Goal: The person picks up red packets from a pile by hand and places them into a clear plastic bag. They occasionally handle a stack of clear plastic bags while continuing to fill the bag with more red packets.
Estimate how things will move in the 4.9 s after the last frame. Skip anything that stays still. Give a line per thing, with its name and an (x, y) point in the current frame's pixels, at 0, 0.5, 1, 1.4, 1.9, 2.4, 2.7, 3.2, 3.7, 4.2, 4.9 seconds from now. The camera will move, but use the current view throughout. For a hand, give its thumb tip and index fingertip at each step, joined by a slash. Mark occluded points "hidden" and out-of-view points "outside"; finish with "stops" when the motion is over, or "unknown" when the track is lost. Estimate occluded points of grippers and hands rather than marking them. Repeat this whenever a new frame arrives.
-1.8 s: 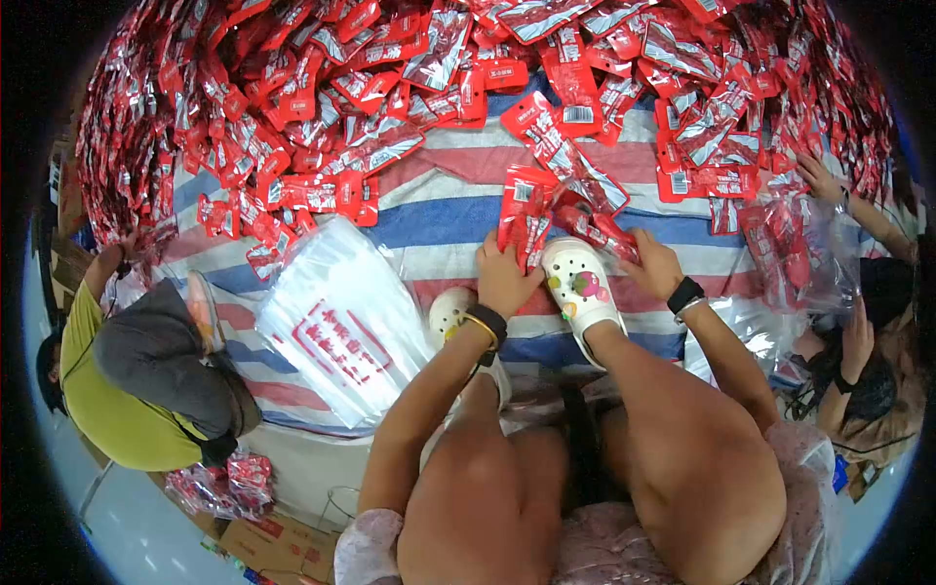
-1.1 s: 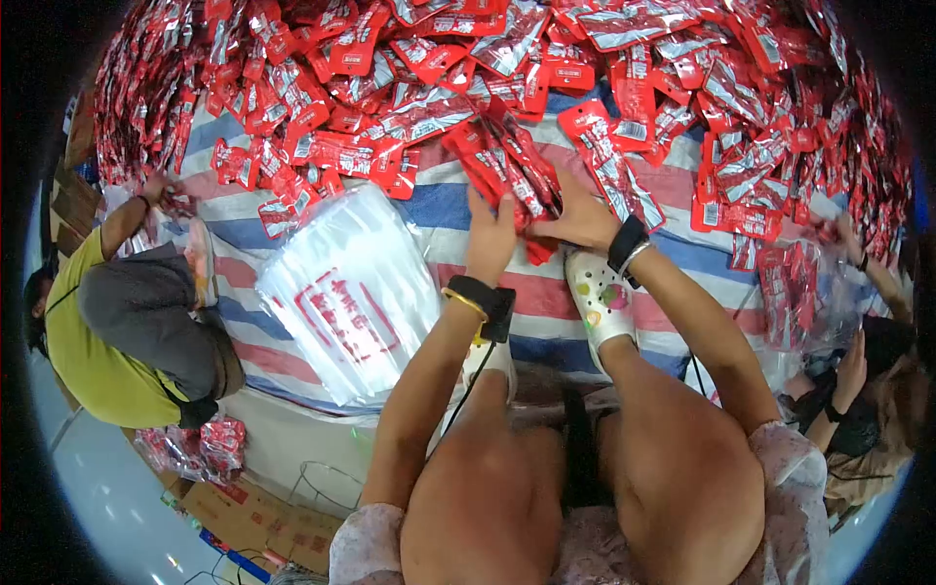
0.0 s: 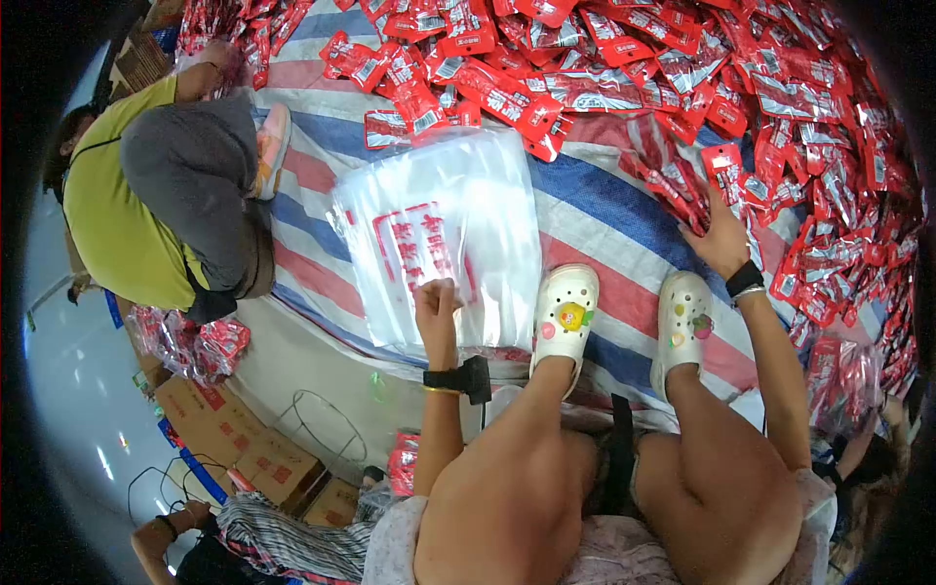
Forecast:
clear plastic bag: (436, 241) (409, 232) (544, 207) (598, 211) (690, 151) (768, 211) (662, 177) (536, 198) (527, 185) (575, 168) (618, 194)
bunch of red packets: (670, 175) (683, 192) (719, 203) (760, 212) (728, 237) (746, 203) (733, 194) (640, 187) (619, 170) (633, 127) hidden
bunch of red packets: hidden hidden hidden hidden hidden hidden hidden (762, 171) (762, 128) (820, 151) (674, 159)
left hand: (443, 283)/(451, 286) (453, 282)/(447, 274) (450, 234)/(459, 226) (594, 270)/(615, 213) (687, 352)/(753, 327) (722, 391)/(772, 388) (697, 277)/(734, 169) (512, 286)/(428, 179) (497, 250)/(417, 147) (595, 260)/(555, 131) (586, 258)/(548, 154)
right hand: (687, 230)/(706, 183) (686, 249)/(696, 204) (714, 235)/(701, 223) (750, 282)/(744, 240) (741, 292)/(724, 244) (739, 257)/(733, 208) (743, 234)/(748, 198) (765, 206)/(765, 197) (792, 183)/(795, 142) (810, 210)/(801, 180) (789, 70)/(781, 34)

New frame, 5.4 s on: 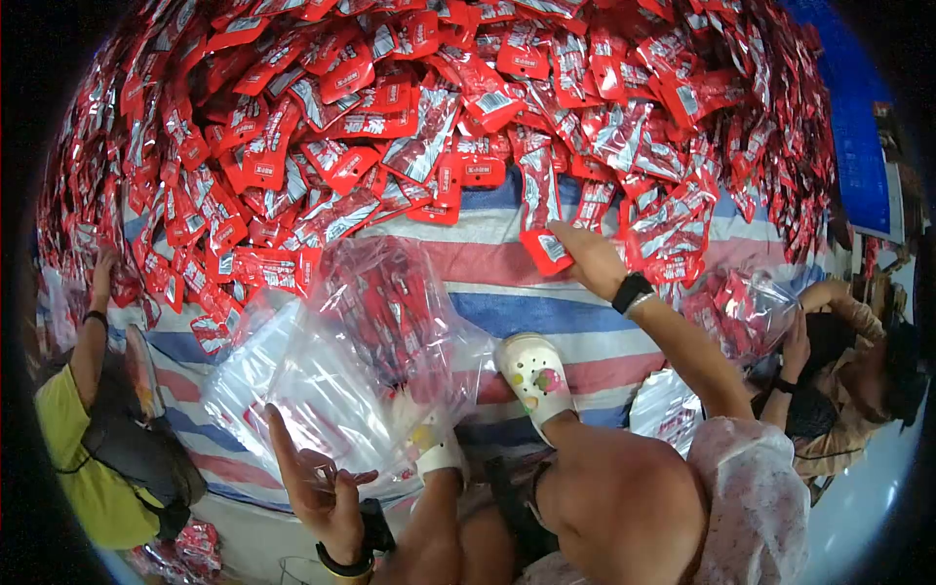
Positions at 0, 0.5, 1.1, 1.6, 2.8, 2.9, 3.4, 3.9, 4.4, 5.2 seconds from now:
clear plastic bag: (383, 344) (387, 328) (432, 343) (414, 339) (423, 347) (421, 349) (425, 344) (420, 341) (394, 348) (443, 352)
bunch of red packets: (541, 205) (444, 78) (550, 397) (424, 341) hidden hidden hidden hidden hidden hidden
bunch of red packets: hidden hidden hidden hidden (561, 273) (545, 290) (540, 296) (591, 299) (469, 214) (461, 342)
left hand: (347, 469)/(266, 418) (350, 452)/(264, 406) (469, 462)/(446, 380) (368, 460)/(296, 392) (355, 469)/(280, 419) (354, 472)/(280, 418) (363, 473)/(287, 413) (368, 469)/(290, 408) (341, 466)/(269, 413) (507, 484)/(499, 405)
right hand: (568, 248)/(555, 216) (437, 112)/(462, 89) (495, 364)/(478, 341) (632, 154)/(621, 145) (588, 323)/(600, 294) (573, 326)/(592, 290) (559, 329)/(575, 284) (617, 319)/(625, 290) (517, 196)/(494, 181) (452, 341)/(441, 325)

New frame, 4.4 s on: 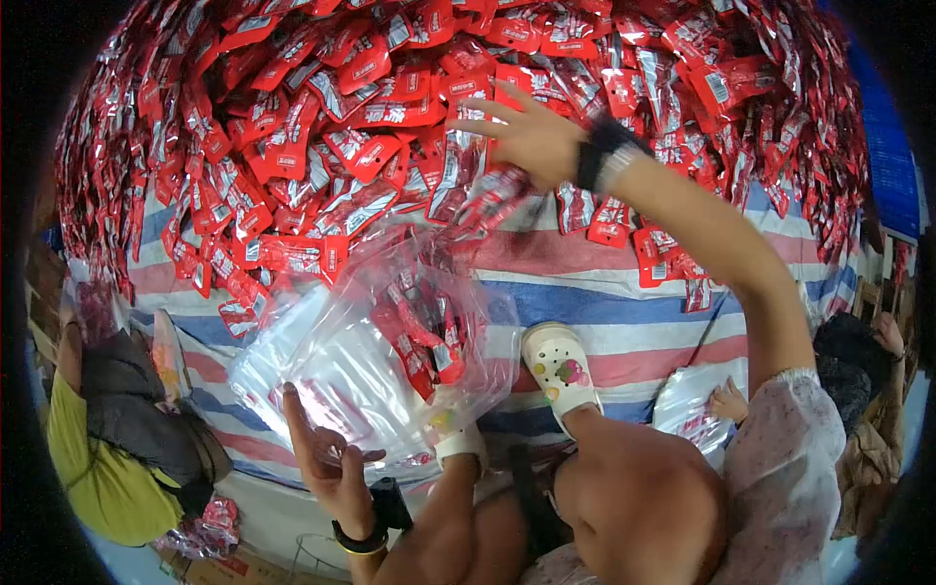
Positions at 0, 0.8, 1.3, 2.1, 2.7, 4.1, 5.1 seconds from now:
clear plastic bag: (409, 336) (452, 343) (371, 356) (387, 366) (426, 345) (420, 353) (428, 352)
bunch of red packets: (490, 202) (474, 332) (367, 350) hidden hidden hidden hidden
bunch of red packets: hidden hidden hidden (494, 208) (567, 274) (603, 236) (452, 312)
left hand: (351, 449)/(284, 397) (512, 479)/(506, 399) (365, 458)/(309, 395) (355, 465)/(293, 410) (385, 452)/(311, 399) (385, 458)/(313, 400) (486, 460)/(457, 386)
right hand: (539, 184)/(516, 169) (464, 332)/(457, 315) (390, 160)/(375, 116) (577, 245)/(595, 241) (574, 327)/(592, 287) (605, 279)/(614, 256) (436, 320)/(444, 273)

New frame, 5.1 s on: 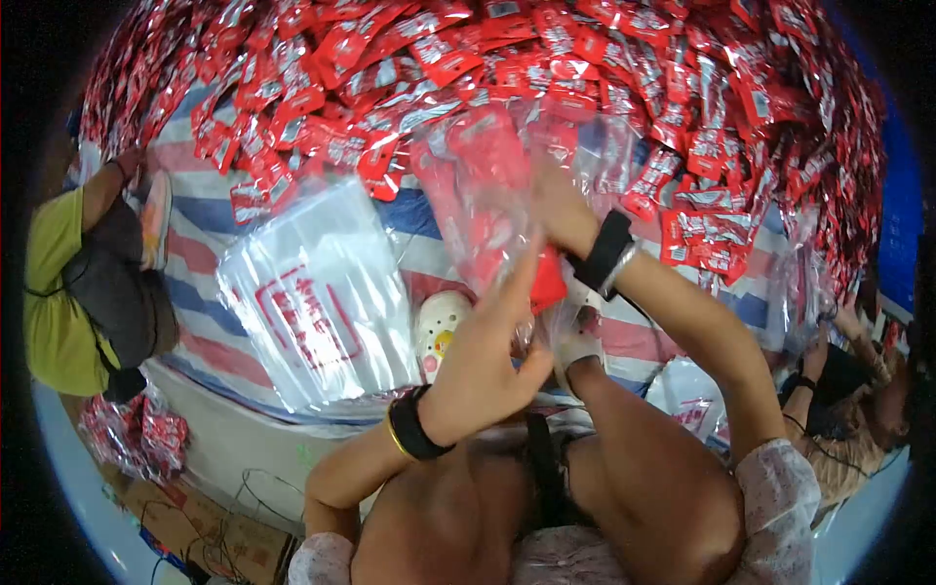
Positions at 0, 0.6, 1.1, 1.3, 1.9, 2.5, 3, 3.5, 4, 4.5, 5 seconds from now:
clear plastic bag: (505, 205) (413, 251) (302, 498) (347, 527) hidden hidden hidden hidden hidden hidden hidden
bunch of red packets: hidden hidden hidden hidden hidden hidden (548, 218) (542, 205) (471, 199) (482, 192) (535, 216)
left hand: (529, 350)/(528, 244) (335, 332)/(301, 276) (294, 532)/(303, 516) (344, 560)/(351, 548) (266, 398)/(243, 391) (354, 86)/(317, 84) (501, 193)/(487, 173) (537, 202)/(521, 207) (450, 225)/(442, 180) (446, 219)/(467, 186) (530, 197)/(509, 182)
right hand: (495, 203)/(507, 170) (537, 256)/(516, 234) (326, 525)/(278, 531) (359, 502)/(315, 498) (571, 199)/(564, 167) (446, 100)/(451, 54) (663, 246)/(663, 234) (559, 156)/(570, 152) (540, 141)/(574, 133) (624, 185)/(635, 183) (641, 203)/(652, 199)

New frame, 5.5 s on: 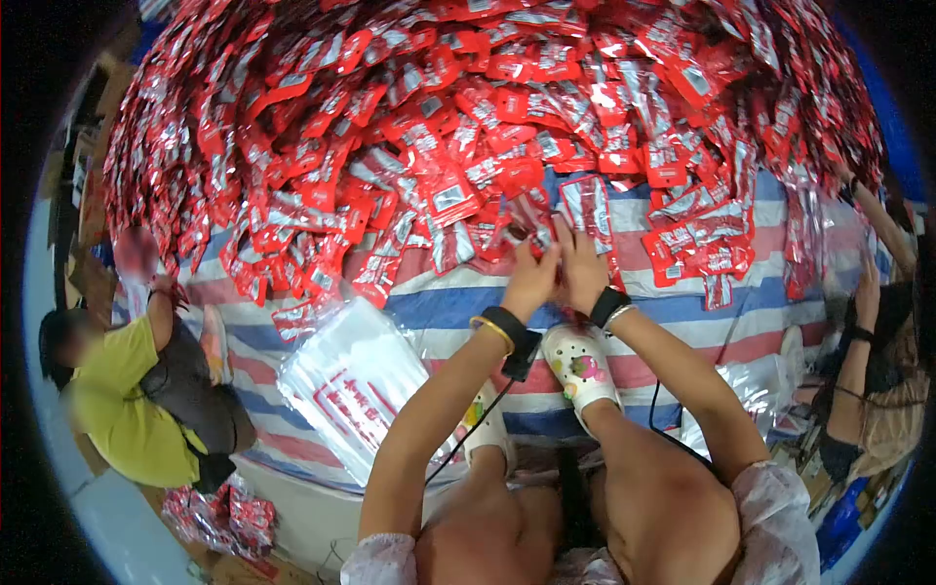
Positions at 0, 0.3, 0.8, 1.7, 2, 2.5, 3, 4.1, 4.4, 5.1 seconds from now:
clear plastic bag: (358, 388) (358, 388) (359, 395) (367, 369) (403, 304) (480, 199) (629, 176) (452, 280) (440, 291) (485, 371)
bunch of red packets: (538, 234) (554, 242) (544, 257) (470, 311) (541, 248) (545, 300) (599, 176) (504, 218) (491, 229) (541, 426)
bunch of red packets: hidden hidden hidden hidden hidden hidden hidden (659, 36) (674, 51) (632, 310)
left hand: (554, 245)/(534, 237) (432, 325)/(421, 313) (379, 411)/(380, 408) (332, 409)/(328, 401) (344, 384)/(352, 371) (521, 368)/(552, 315) (590, 380)/(627, 324) (309, 332)/(266, 272) (330, 344)/(285, 294) (427, 463)/(363, 401)
right hand: (548, 278)/(563, 216) (555, 273)/(572, 217) (567, 303)/(581, 248) (467, 334)/(459, 302) (540, 284)/(550, 234) (561, 316)/(551, 269) (599, 195)/(595, 191) (679, 21)/(672, 27) (679, 52)/(666, 50) (656, 348)/(673, 319)

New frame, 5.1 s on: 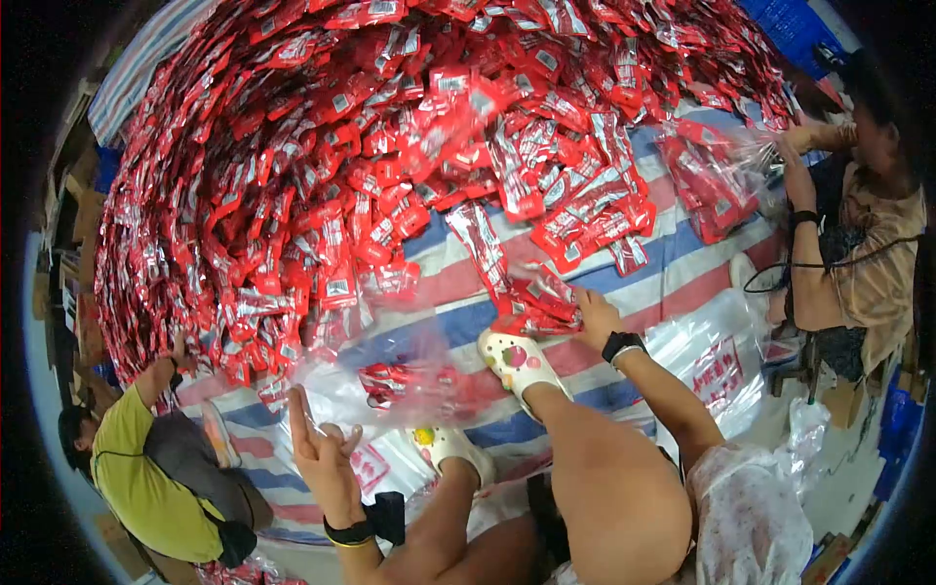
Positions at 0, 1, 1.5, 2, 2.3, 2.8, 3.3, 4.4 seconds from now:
clear plastic bag: (392, 373) (370, 341) (373, 347) (362, 347) (358, 350) (348, 335) (363, 369) (356, 360)
bunch of red packets: (409, 388) (393, 349) (390, 349) (370, 350) (359, 353) hidden hidden hidden
bunch of red packets: (538, 300) (553, 264) (535, 294) (435, 238) (447, 264) (384, 335) (377, 367) hidden
bunch of red packets: hidden hidden hidden hidden hidden hidden (377, 274) (433, 251)
left hand: (336, 434)/(289, 393) (333, 417)/(285, 390) (344, 432)/(296, 395) (357, 430)/(307, 386) (371, 401)/(316, 355) (408, 423)/(365, 355) (342, 441)/(298, 408) (332, 424)/(291, 393)
right hand: (576, 326)/(580, 294) (559, 305)/(572, 269) (549, 339)/(563, 292) (462, 272)/(463, 238) (485, 322)/(474, 267) (398, 357)/(397, 307) (383, 333)/(387, 325) (470, 228)/(445, 214)

